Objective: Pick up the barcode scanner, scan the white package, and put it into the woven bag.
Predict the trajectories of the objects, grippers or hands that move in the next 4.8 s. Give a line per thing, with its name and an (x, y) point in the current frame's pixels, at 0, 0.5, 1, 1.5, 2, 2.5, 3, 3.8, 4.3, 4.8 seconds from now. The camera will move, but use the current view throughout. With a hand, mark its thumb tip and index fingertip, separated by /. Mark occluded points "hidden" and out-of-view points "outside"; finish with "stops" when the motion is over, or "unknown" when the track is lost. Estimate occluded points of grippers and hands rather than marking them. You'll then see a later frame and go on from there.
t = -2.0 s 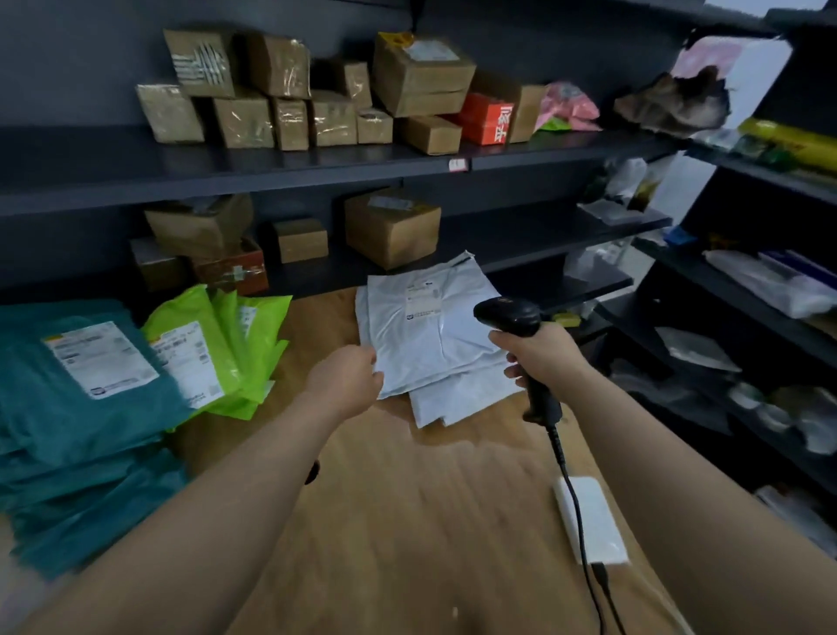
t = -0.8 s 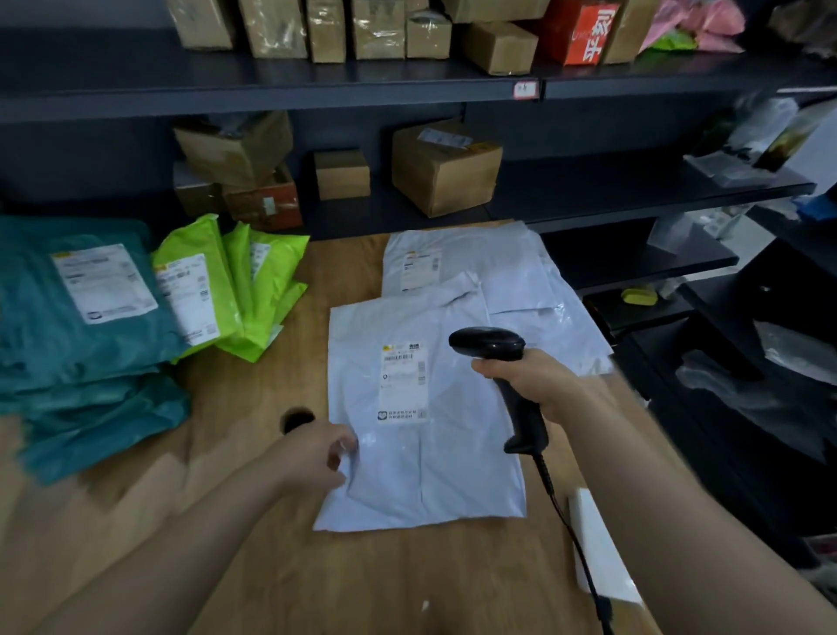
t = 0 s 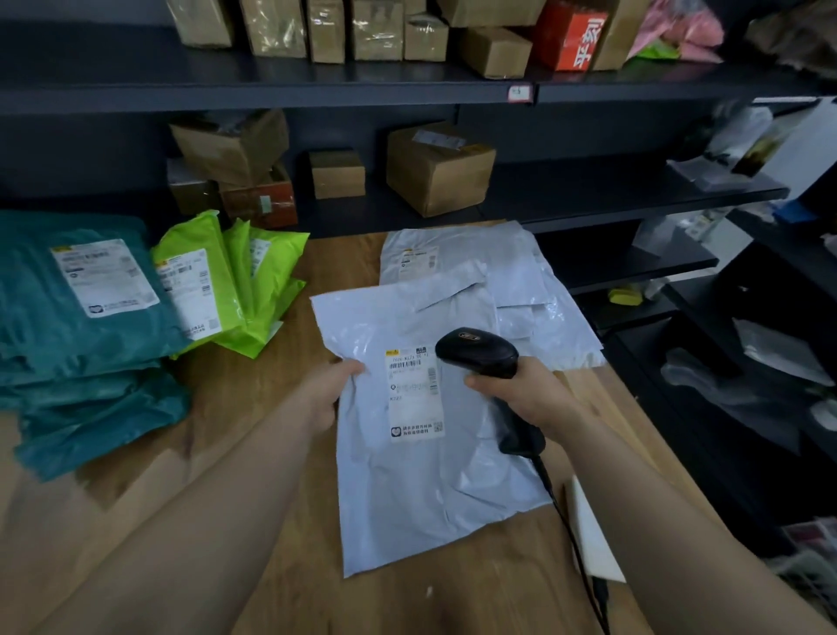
black barcode scanner: (500, 380) (488, 392) (488, 417) (446, 400) (58, 541) outside outside outside outside outside
large white mailer package: (425, 419) (387, 427) (380, 438) (339, 446) outside hidden outside outside outside outside
left hand: (365, 369)/(368, 368) (331, 364)/(334, 361) (316, 374)/(326, 376) (274, 379)/(281, 376) outside unknown
right hand: (467, 381)/(477, 385) (449, 393)/(463, 399) (440, 410)/(454, 418) (400, 386)/(406, 391) outside unknown

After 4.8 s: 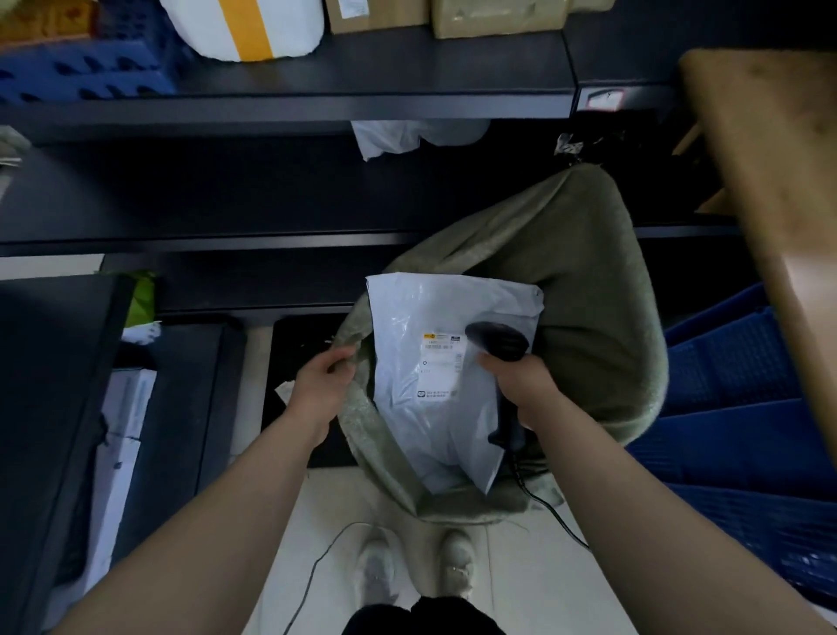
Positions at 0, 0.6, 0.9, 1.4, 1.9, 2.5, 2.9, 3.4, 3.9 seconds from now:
black barcode scanner: (505, 377) outside hidden hidden hidden hidden outside outside outside
left hand: (352, 363)/(357, 349) (529, 454)/(514, 416) outside unknown
right hand: (477, 355)/(484, 361) outside unknown

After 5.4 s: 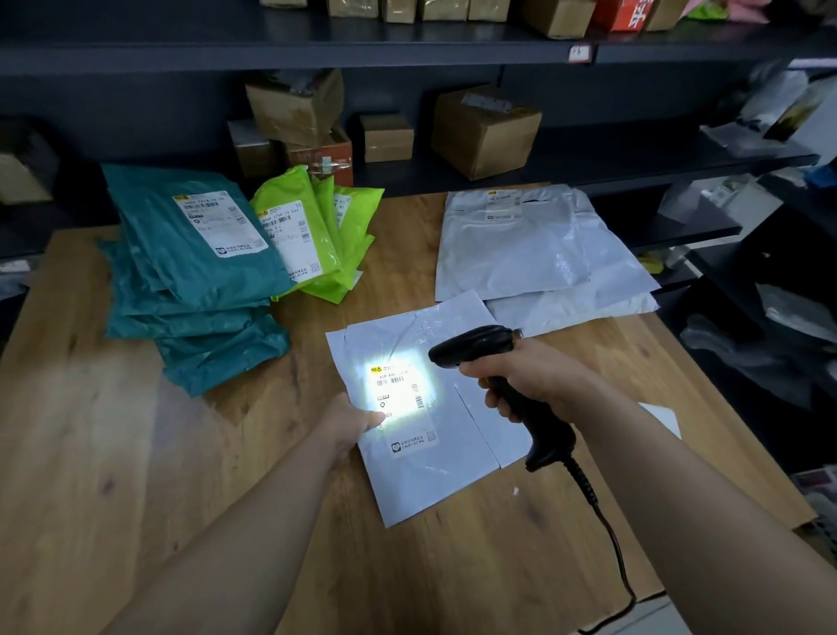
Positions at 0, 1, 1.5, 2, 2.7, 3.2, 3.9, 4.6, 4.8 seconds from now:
black barcode scanner: (510, 386) (427, 421) (52, 596) outside outside outside outside outside outside
small white mailer package: (429, 406) (291, 480) hidden hidden outside outside outside stops
left hand: (386, 422)/(381, 401) (240, 437)/(252, 419) outside unknown
right hand: (461, 372)/(471, 382) (387, 397)/(388, 410) outside outside outside outside outside outside outside

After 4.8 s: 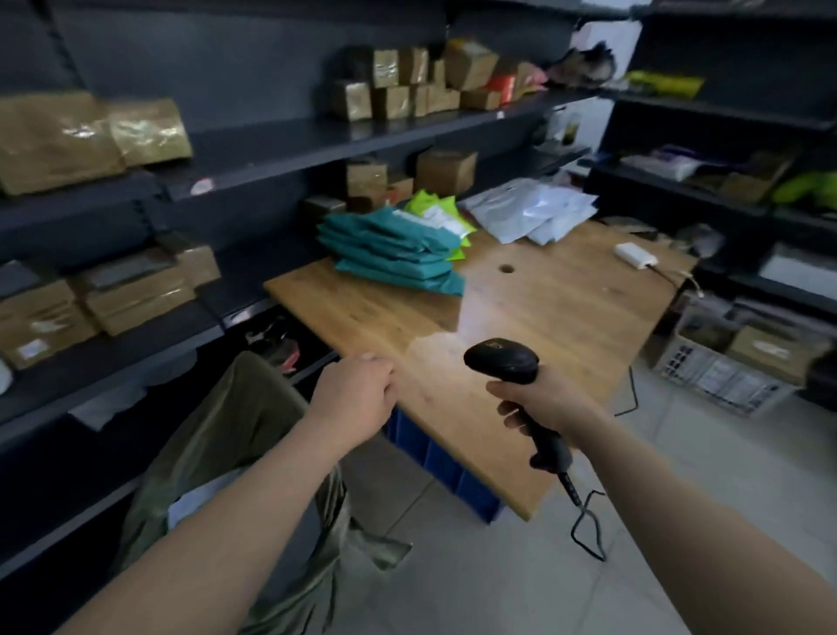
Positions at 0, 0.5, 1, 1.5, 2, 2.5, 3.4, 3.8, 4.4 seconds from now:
black barcode scanner: (523, 395) (711, 272) (684, 205) (613, 176) (567, 196) (577, 199) (583, 239) (579, 230) (595, 196)
white mailer package with top label: (510, 208) (510, 208) (510, 208) (510, 208) (514, 214) (525, 218) (561, 276) (555, 272) (556, 263)
left hand: (399, 375)/(393, 373) (577, 284)/(564, 281) (583, 221)/(571, 223) (535, 207)/(529, 212) (507, 229)/(492, 231) (513, 229)/(506, 230) (530, 263)/(521, 264) (519, 239)/(517, 243) (524, 220)/(513, 238)
right hand: (488, 388)/(496, 390) (677, 268)/(677, 268) (659, 204)/(664, 202) (599, 174)/(599, 176) (557, 191)/(557, 198) (565, 196)/(566, 201) (572, 239)/(577, 243) (568, 234)/(571, 237) (583, 198)/(583, 201)

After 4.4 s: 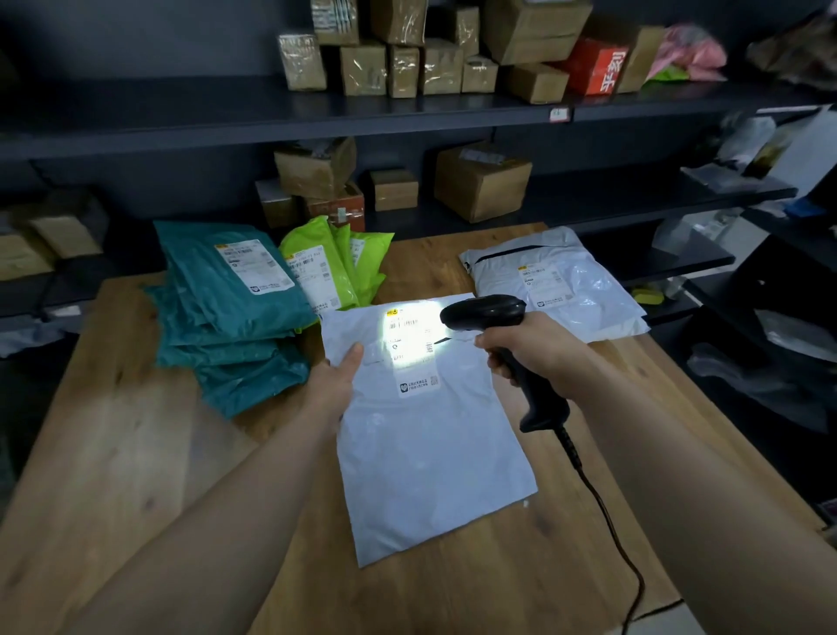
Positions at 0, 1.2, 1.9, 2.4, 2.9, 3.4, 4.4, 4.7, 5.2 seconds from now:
black barcode scanner: (513, 348) (447, 407) outside outside outside outside outside outside outside
white mailer package with top label: (425, 426) (350, 472) outside outside outside outside outside stops
left hand: (365, 336)/(365, 353) (217, 405)/(237, 405) outside outside outside outside outside outside outside
right hand: (479, 344)/(482, 350) (410, 405)/(411, 402) outside outside outside outside outside outside outside

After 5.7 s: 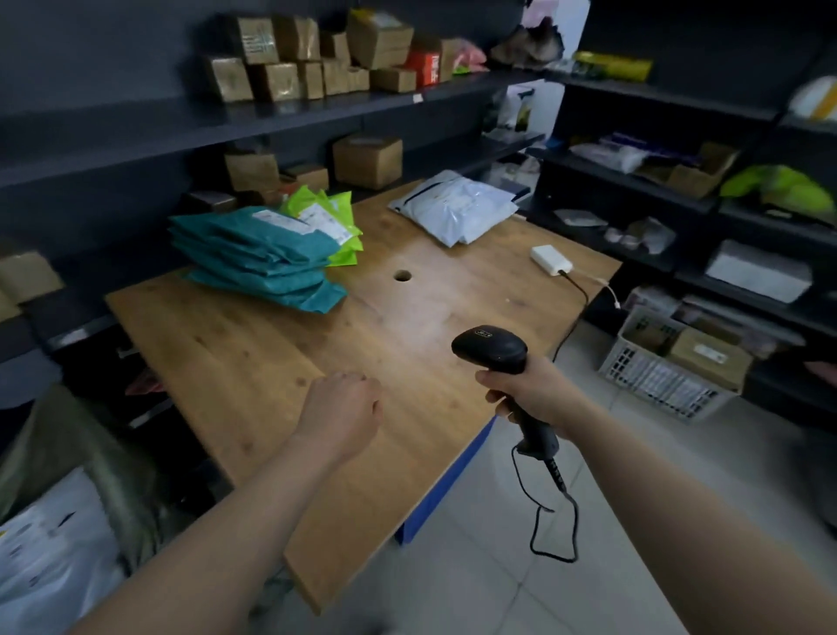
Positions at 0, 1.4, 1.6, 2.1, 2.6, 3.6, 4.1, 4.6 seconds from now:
black barcode scanner: (511, 381) (508, 180) (500, 189) (508, 198) (509, 213) (509, 201) (480, 213) (404, 296)
white package with black strip: (454, 206) (462, 196) (455, 204) (465, 212) (463, 247) (460, 249) (452, 247) (372, 327)
left hand: (378, 393)/(375, 398) (447, 219)/(437, 223) (442, 226)/(432, 232) (447, 227)/(446, 223) (443, 250)/(437, 258) (441, 259)/(442, 256) (421, 244)/(414, 250) (317, 332)/(300, 334)
right hand: (475, 378)/(481, 377) (495, 175)/(497, 179) (485, 179)/(487, 189) (495, 194)/(495, 198) (496, 215)/(498, 216) (494, 205)/(502, 205) (465, 213)/(468, 217) (378, 297)/(389, 310)

